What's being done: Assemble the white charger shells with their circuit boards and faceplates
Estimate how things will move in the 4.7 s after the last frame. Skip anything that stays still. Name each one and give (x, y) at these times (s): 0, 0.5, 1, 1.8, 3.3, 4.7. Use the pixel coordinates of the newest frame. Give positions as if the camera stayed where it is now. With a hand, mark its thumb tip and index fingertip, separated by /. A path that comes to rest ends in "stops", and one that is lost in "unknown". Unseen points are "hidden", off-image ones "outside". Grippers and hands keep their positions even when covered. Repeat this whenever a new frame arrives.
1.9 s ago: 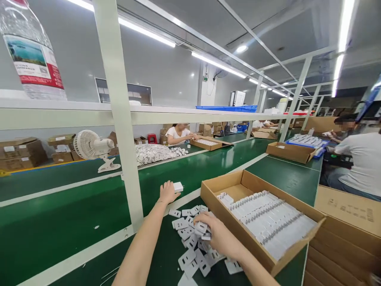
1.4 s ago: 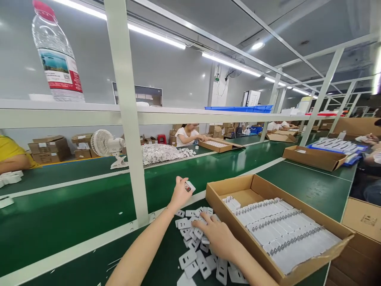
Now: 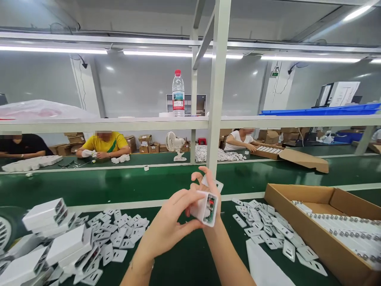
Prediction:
white charger shell with circuit board: (205, 208) (184, 201) (180, 199) (184, 200) (173, 197) (177, 196)
white faceplate with port slots: (214, 184) (228, 177) (214, 178) (190, 195) (179, 198) (182, 197)
left hand: (203, 220)/(206, 196) (184, 210)/(186, 186) (179, 209)/(181, 183) (176, 210)/(186, 186) (171, 205)/(178, 183) (174, 196)/(181, 185)
right hand: (208, 170)/(201, 169) (215, 174)/(222, 179) (213, 174)/(209, 179) (193, 193)/(192, 190) (175, 204)/(175, 188) (180, 186)/(174, 181)

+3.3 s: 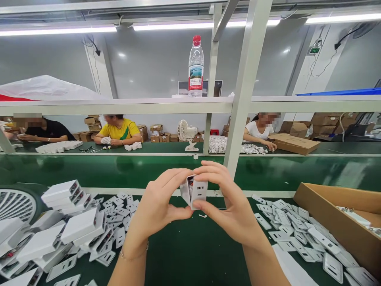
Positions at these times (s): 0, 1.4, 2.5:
left hand: (185, 199)/(196, 174) (190, 189)/(201, 177) (189, 196)/(199, 179)
right hand: (193, 200)/(194, 181) (200, 178)/(192, 171) (208, 177)/(184, 171)

